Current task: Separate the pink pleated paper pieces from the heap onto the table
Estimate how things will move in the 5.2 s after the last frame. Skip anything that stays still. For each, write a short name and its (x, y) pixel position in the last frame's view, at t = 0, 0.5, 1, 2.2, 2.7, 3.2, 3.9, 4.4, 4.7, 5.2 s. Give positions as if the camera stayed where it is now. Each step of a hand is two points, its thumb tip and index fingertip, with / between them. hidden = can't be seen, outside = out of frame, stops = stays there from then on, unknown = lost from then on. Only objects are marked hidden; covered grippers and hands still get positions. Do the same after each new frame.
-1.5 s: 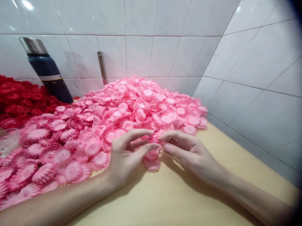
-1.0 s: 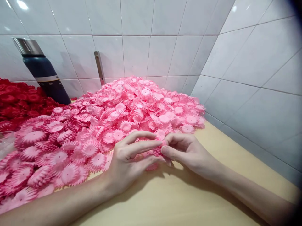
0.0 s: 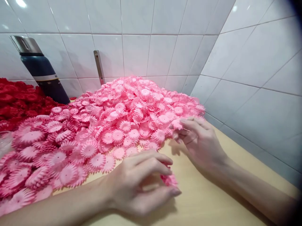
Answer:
dark pink pleated paper stack: (170, 182) (177, 207) stops
light pink pleated paper stack: (176, 125) (159, 144) (158, 147) (143, 140) (156, 139) (155, 144) (144, 138) (153, 138) (148, 139) (152, 138)
left hand: (171, 188)/(175, 179) (162, 150)/(156, 149) (157, 146)/(157, 155) (143, 134)/(142, 145) (159, 145)/(154, 149) (155, 143)/(156, 150) (143, 132)/(142, 140) (151, 137)/(149, 146) (150, 136)/(149, 146) (147, 136)/(147, 145)
right hand: (180, 119)/(185, 127) (163, 147)/(160, 155) (162, 147)/(160, 155) (177, 126)/(178, 134) (161, 146)/(159, 152) (160, 145)/(158, 150) (178, 124)/(177, 133) (171, 132)/(170, 139) (179, 124)/(177, 130) (173, 128)/(173, 134)

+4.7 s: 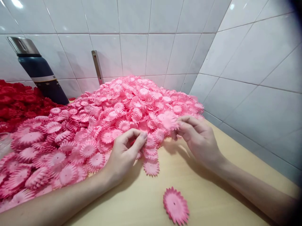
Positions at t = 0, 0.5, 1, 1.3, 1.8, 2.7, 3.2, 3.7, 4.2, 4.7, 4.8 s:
dark pink pleated paper stack: (176, 205) (176, 205) (176, 205) (176, 205) (176, 205) (176, 205) (175, 184) (155, 151) (157, 142) (159, 138) (157, 139)
light pink pleated paper stack: (147, 139) (151, 138) (155, 142) (155, 139) (145, 139) hidden hidden hidden hidden hidden hidden
pale pink pleated paper piece: hidden (164, 133) (166, 162) (152, 188) (152, 188) (148, 140) hidden hidden hidden hidden hidden
pink pleated paper piece: (151, 167) (151, 167) (151, 167) (151, 167) (154, 167) (154, 156) (154, 156) hidden hidden hidden hidden
left hand: (149, 136)/(148, 145) (145, 136)/(145, 145) (153, 142)/(152, 146) (149, 138)/(148, 145) (142, 135)/(138, 132) (139, 133)/(139, 134) (140, 135)/(140, 135) (155, 144)/(154, 140) (157, 149)/(159, 137) (156, 146)/(158, 135) (154, 142)/(154, 132)
right hand: (177, 123)/(176, 129) (172, 127)/(171, 133) (160, 146)/(160, 145) (163, 140)/(165, 146) (158, 186)/(162, 174) (156, 151)/(149, 138) (170, 216)/(170, 193) (161, 148)/(155, 140) (163, 145)/(166, 142) (163, 144)/(170, 141) (165, 143)/(172, 140)

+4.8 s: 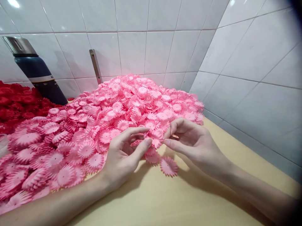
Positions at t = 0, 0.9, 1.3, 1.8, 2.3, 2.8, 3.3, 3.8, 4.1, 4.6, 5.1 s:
dark pink pleated paper stack: (155, 138) (157, 148) (156, 151) (152, 144) (148, 141) (155, 139) (153, 141) (150, 144) (151, 144) (143, 139) (152, 143)
left hand: (152, 142)/(153, 131) (157, 159)/(165, 148) (161, 161)/(166, 146) (149, 149)/(156, 140) (149, 154)/(155, 155) (153, 147)/(159, 145) (153, 144)/(157, 145) (149, 141)/(155, 145) (151, 142)/(156, 146) (141, 133)/(144, 140) (151, 141)/(154, 145)
right hand: (164, 142)/(171, 139) (160, 146)/(160, 142) (158, 154)/(160, 152) (156, 152)/(165, 153) unknown

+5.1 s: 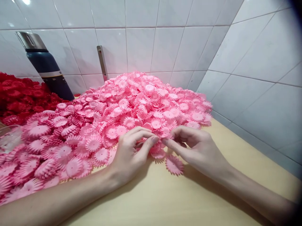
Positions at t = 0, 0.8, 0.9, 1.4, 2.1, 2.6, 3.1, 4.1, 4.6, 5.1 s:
dark pink pleated paper stack: (159, 140) (155, 143) (156, 143) (158, 142) (158, 139) (160, 140) (162, 135) (153, 136) (159, 142) hidden
pink pleated paper piece: hidden hidden hidden hidden hidden hidden (164, 158) (164, 158) (164, 158) (161, 150)
left hand: (157, 138)/(160, 143) (155, 136)/(157, 141) (157, 138)/(160, 143) (158, 139)/(161, 144) (155, 138)/(159, 142) (154, 136)/(157, 142) (155, 138)/(162, 142) (153, 139)/(153, 130) (159, 147)/(169, 135) (153, 136)/(152, 122)
right hand: (164, 142)/(169, 143) (160, 144)/(160, 150) (159, 147)/(159, 151) (160, 145)/(160, 150) (169, 138)/(175, 143) (163, 143)/(175, 152) (163, 140)/(172, 143) (165, 141)/(166, 142) (161, 150)/(165, 148) (161, 157)/(167, 158)

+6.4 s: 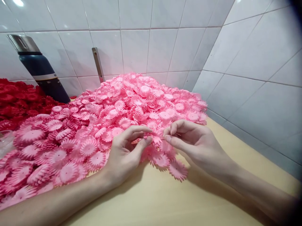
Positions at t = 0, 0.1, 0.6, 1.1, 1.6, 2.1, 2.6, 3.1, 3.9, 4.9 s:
dark pink pleated paper stack: (155, 137) (153, 137) (158, 143) (152, 147) (156, 141) (155, 142) (156, 142) (156, 143) (149, 139) (155, 141)
left hand: (152, 139)/(155, 133) (151, 138)/(152, 132) (155, 149)/(160, 137) (144, 144)/(157, 144) (153, 141)/(155, 138) (155, 141)/(156, 142) (154, 141)/(157, 145) (155, 143)/(158, 150) (146, 136)/(147, 140) (154, 141)/(156, 144)
right hand: (164, 138)/(169, 138) (164, 137)/(166, 138) (157, 149)/(159, 143) (157, 147)/(160, 150) (161, 144)/(167, 148) (159, 146)/(160, 142) (159, 145)/(161, 142) (159, 144)/(162, 141) (163, 144)/(157, 145) (158, 146)/(160, 138)

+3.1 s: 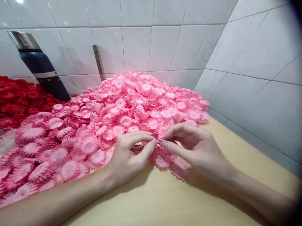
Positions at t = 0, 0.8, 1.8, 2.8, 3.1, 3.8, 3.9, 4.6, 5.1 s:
dark pink pleated paper stack: (157, 142) (150, 138) (156, 140) (156, 143) (154, 137) (156, 141) (157, 141) (153, 138) (156, 141)
left hand: (156, 143)/(159, 149) (147, 135)/(148, 139) (155, 140)/(157, 143) (155, 142)/(158, 148) (151, 134)/(152, 140) (155, 142)/(157, 144) (155, 142)/(158, 146) (154, 140)/(153, 141) (157, 142)/(157, 147)
right hand: (161, 143)/(164, 140) (165, 143)/(159, 144) (160, 145)/(161, 137) (158, 148)/(162, 139) (161, 142)/(167, 138) (159, 146)/(163, 140) (158, 147)/(162, 140) (161, 143)/(169, 136) (160, 144)/(171, 139)

